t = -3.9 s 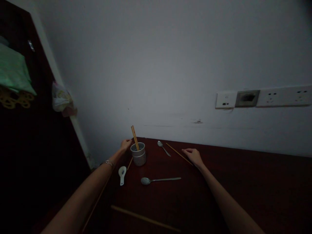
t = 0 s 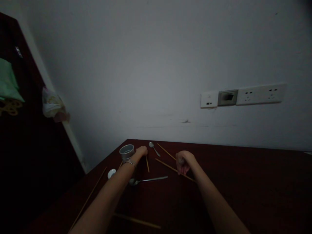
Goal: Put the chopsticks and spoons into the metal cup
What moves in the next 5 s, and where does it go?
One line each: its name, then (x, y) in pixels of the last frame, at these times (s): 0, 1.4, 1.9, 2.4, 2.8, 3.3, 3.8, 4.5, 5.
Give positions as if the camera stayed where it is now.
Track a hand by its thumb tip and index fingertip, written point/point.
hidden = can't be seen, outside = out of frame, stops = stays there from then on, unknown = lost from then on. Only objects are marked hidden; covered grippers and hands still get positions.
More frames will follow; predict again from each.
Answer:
metal cup: (127, 153) hidden hidden (135, 145) (133, 147) stops
light wooden chopstick: (175, 170) (176, 171) (176, 171) (176, 171) (176, 171) (172, 176) (168, 178) stops
right hand: (180, 175)/(181, 174) (195, 154)/(195, 156) (196, 154)/(195, 155) (194, 154)/(194, 156) (182, 175)/(184, 174) (176, 184)/(177, 185) (171, 184)/(172, 185) (171, 181)/(175, 182) (207, 174)/(205, 174)

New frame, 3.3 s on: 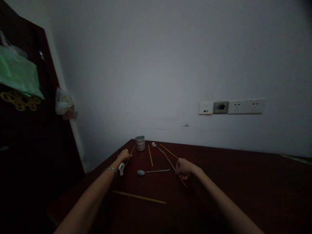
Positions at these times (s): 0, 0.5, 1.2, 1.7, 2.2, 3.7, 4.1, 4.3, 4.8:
left hand: (133, 156)/(129, 156) (132, 156)/(131, 158) (132, 153)/(130, 154) (161, 143)/(159, 148) (210, 181)/(203, 171) (210, 185)/(205, 177) stops
right hand: (177, 175)/(178, 175) (173, 175)/(174, 174) (173, 172)/(176, 173) (202, 166)/(201, 167) (231, 191)/(229, 180) (231, 191)/(229, 184) (232, 193)/(229, 184) stops

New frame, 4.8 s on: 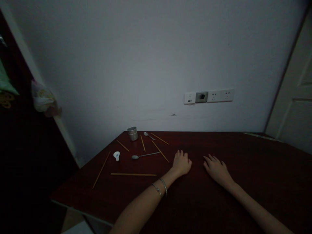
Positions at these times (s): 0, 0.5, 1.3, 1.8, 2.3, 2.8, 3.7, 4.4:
brown wooden chopstick: (102, 169) (102, 169) (102, 169) (102, 169) (100, 171) (98, 153) (183, 154) (186, 158)
brown wooden chopstick: (134, 174) (134, 174) (134, 174) (134, 174) (131, 174) (139, 164) (192, 159) (189, 161)
left hand: (190, 160)/(186, 155) (191, 161)/(186, 155) (160, 129)/(162, 128) (109, 148)/(107, 150) (109, 158)/(106, 161) (103, 139)/(103, 142) (182, 139)/(182, 140) (184, 142)/(185, 142)
right hand: (206, 163)/(204, 157) (207, 165)/(205, 158) (164, 165)/(159, 165) (128, 175)/(129, 174) (128, 175)/(129, 176) (139, 164)/(138, 165) (189, 147)/(189, 147) (185, 149)/(185, 149)

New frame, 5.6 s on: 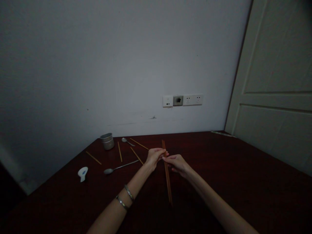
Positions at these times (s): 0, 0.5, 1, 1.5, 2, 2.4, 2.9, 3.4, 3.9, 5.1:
brown wooden chopstick: (166, 170) (165, 174) (165, 175) (165, 179) (164, 187) (162, 186) (162, 187) (162, 188) (161, 189) (157, 171)
brown wooden chopstick: (168, 173) (167, 177) (167, 176) (167, 180) (166, 186) (165, 186) (164, 188) (164, 188) (163, 190) (159, 171)
left hand: (166, 150)/(166, 151) (165, 152)/(165, 153) (164, 153)/(163, 155) (165, 156)/(162, 159) (152, 150)/(153, 153) (149, 151)/(152, 152) (156, 163)/(156, 167) (157, 165)/(157, 170) (157, 164)/(158, 169) (121, 141)/(122, 144)
right hand: (162, 157)/(165, 163) (162, 161)/(163, 165) (162, 163)/(165, 162) (163, 168)/(166, 164) (161, 177)/(163, 169) (161, 175)/(163, 169) (159, 175)/(163, 170) (160, 175)/(162, 171) (157, 173)/(160, 170) (148, 144)/(149, 146)

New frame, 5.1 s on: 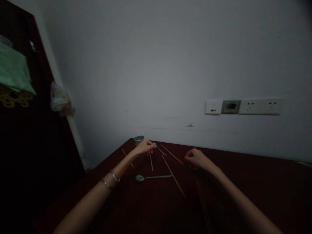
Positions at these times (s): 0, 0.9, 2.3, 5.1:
left hand: (154, 147)/(155, 151) (123, 151)/(122, 155) unknown
right hand: (185, 158)/(186, 161) (170, 164)/(170, 164) (168, 168)/(170, 168) (162, 158)/(164, 159)

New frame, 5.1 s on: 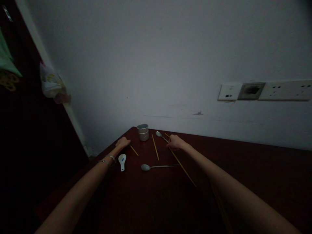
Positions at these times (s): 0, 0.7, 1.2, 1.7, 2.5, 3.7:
light wooden chopstick: (181, 165) (182, 164) (203, 152) (237, 183) (240, 201) (256, 223)
light wooden chopstick: (132, 148) (130, 142) (158, 132) (247, 193) (273, 225) outside
left hand: (131, 141)/(128, 143) (128, 135)/(127, 139) (153, 116)/(151, 121) (215, 157)/(208, 162) (235, 186)/(224, 190) (248, 183)/(243, 187)
right hand: (168, 147)/(170, 147) (174, 151)/(175, 150) (197, 134)/(196, 134) (234, 165)/(228, 161) (240, 189)/(233, 182) (254, 184)/(234, 175)

